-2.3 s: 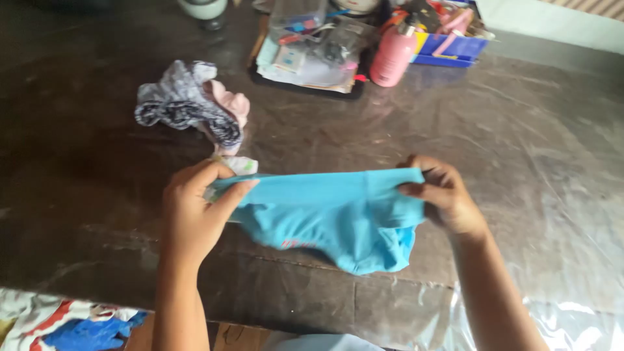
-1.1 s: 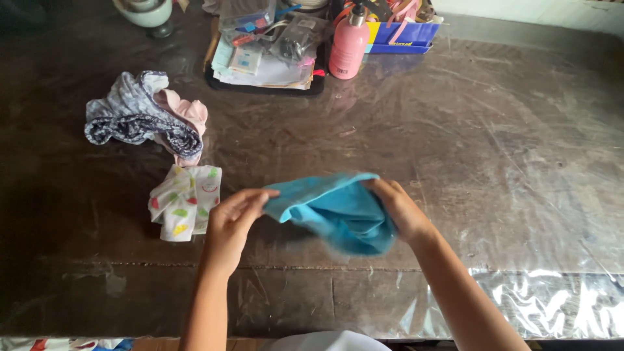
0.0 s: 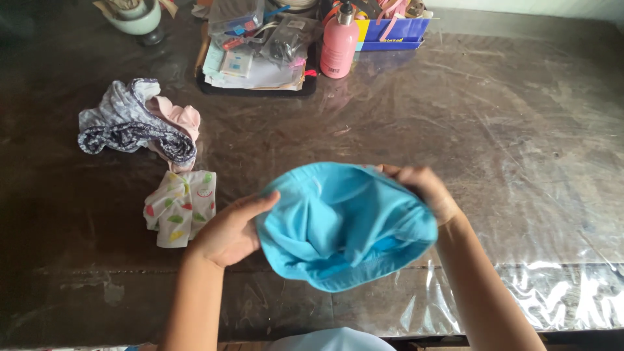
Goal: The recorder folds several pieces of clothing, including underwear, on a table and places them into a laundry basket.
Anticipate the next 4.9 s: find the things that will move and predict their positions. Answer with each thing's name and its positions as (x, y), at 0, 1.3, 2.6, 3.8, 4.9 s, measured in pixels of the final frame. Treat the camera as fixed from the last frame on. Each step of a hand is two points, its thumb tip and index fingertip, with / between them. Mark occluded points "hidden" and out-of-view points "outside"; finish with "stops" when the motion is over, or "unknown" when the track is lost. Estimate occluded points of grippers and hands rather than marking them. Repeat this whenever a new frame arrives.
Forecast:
turquoise underwear: (345, 224) (332, 212) (345, 222) (330, 159) (322, 161)
left hand: (271, 195)/(293, 200) (256, 192)/(271, 195) (284, 199)/(305, 191) (280, 163)/(259, 136) (195, 101)/(213, 86)
right hand: (400, 177)/(373, 174) (388, 189)/(367, 183) (411, 197)/(391, 191) (402, 135)/(400, 100) (416, 173)/(412, 153)

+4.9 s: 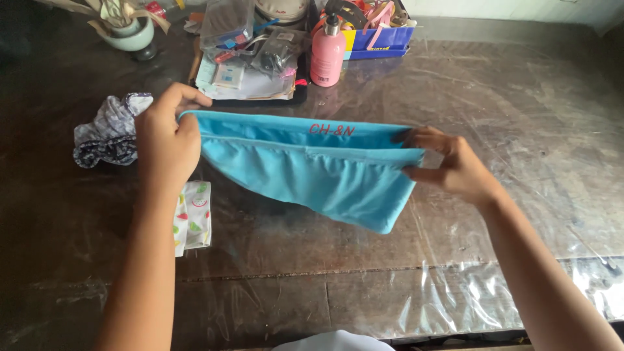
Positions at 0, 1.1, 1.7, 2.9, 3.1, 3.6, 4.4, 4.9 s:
turquoise underwear: (312, 168) (333, 167) (329, 210) (324, 227) (325, 232) (360, 218) (373, 223) (378, 222)
left hand: (186, 117)/(202, 101) (237, 149)/(230, 131) (260, 272)/(266, 253) (256, 267)/(236, 250) (254, 263)/(250, 247) (411, 254)/(408, 215) (344, 173)/(344, 162) (374, 202)/(359, 152)
right hand: (405, 175)/(399, 156) (441, 116)/(437, 106) (393, 253)/(396, 235) (407, 248)/(414, 223) (412, 251)/(405, 238) (423, 229)/(407, 230) (404, 253)/(403, 213) (412, 262)/(415, 216)

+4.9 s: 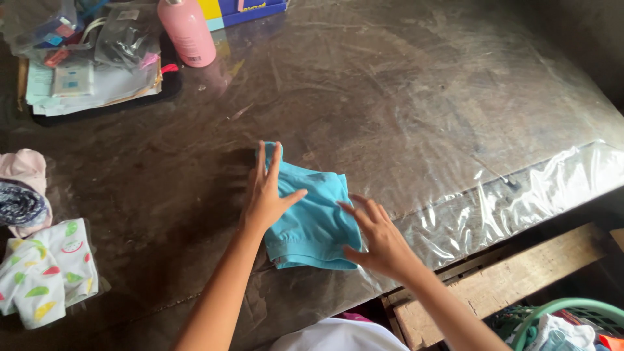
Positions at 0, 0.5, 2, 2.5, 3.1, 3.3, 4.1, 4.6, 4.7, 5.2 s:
turquoise underwear: (307, 214) (306, 211) (296, 191) (292, 183) (290, 183) (297, 183) (309, 195) (340, 209) (357, 211) (520, 263)
left hand: (301, 191)/(272, 142) (263, 252)/(290, 221) (253, 190)/(249, 188) (297, 213)/(282, 176) (279, 190)/(253, 173) (283, 186)/(261, 190) (300, 202)/(285, 180) (357, 224)/(341, 171) (374, 231)/(361, 176) (516, 287)/(526, 231)
right hand: (347, 249)/(342, 201) (363, 233)/(335, 217) (352, 203)/(346, 187) (308, 193)/(300, 171) (302, 225)/(307, 172) (305, 226)/(314, 165) (335, 191)/(320, 183) (365, 207)/(339, 199) (385, 219)/(358, 206) (566, 309)/(511, 258)

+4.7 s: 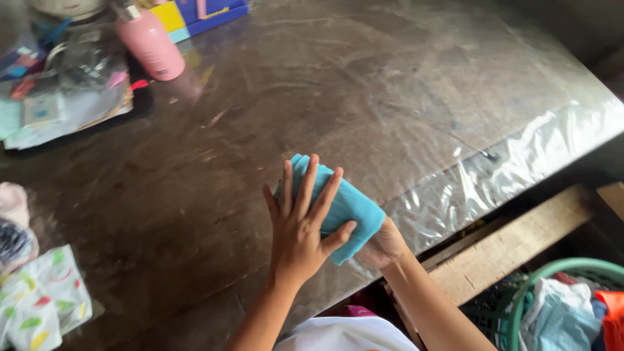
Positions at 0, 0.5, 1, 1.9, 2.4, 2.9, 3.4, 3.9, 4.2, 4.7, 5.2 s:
turquoise underwear: (336, 207) (485, 235) (601, 335) (570, 334) (581, 323) (596, 328) stops
white fruit-print underwear: (41, 297) (41, 297) (41, 297) (41, 297) (41, 297) (41, 297) (41, 297) (43, 313) (47, 326) (157, 286) (101, 273)
left hand: (357, 224)/(338, 171) (497, 258)/(499, 204) (570, 298)/(553, 281) (535, 320)/(553, 311) (510, 285)/(525, 277) (377, 207)/(380, 194) (132, 259)/(124, 246) (50, 325)/(3, 319) (49, 305)/(58, 286) (155, 288)/(155, 270) (139, 228)/(152, 215)
right hand: (367, 209)/(340, 200) (543, 271)/(489, 230) outside/(593, 330) (514, 340)/(577, 336) (527, 327)/(592, 328) (443, 218)/(449, 208) (257, 210)/(255, 205) (155, 264)/(152, 251) outside/(63, 287) (208, 229)/(204, 249) (171, 232)/(154, 179)

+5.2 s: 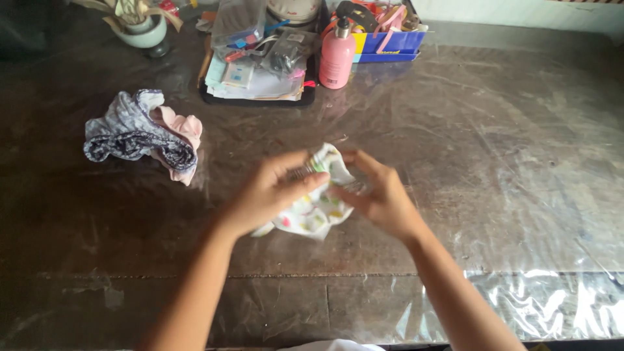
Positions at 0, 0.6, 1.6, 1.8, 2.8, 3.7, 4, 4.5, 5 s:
white fruit-print underwear: (312, 195) (343, 146) (373, 167) (356, 169) (329, 220) (526, 294) outside outside outside
left hand: (321, 180)/(327, 176) (271, 129)/(274, 111) (352, 165)/(361, 95) (328, 143)/(315, 128) (310, 226)/(285, 214) (477, 266)/(477, 254) outside/(598, 349) outside outside
right hand: (333, 194)/(339, 151) (428, 122)/(418, 118) (380, 149)/(388, 111) (386, 134)/(386, 112) (345, 222)/(376, 206) (540, 342)/(555, 294) outside outside outside

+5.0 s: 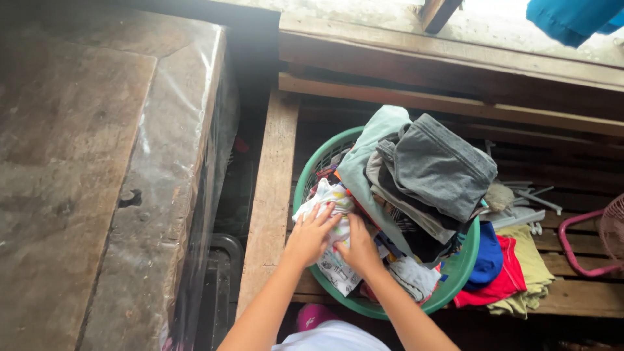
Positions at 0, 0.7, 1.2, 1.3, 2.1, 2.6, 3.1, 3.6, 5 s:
white fruit-print underwear: (327, 210) (316, 200) (304, 225) (304, 225) hidden hidden hidden hidden hidden
left hand: (323, 240)/(340, 213) (288, 206)/(292, 193) (70, 310)/(74, 298) outside outside outside unknown
right hand: (336, 243)/(347, 214) (324, 203)/(337, 189) (135, 245)/(141, 235) (74, 292)/(83, 279) outside outside unknown

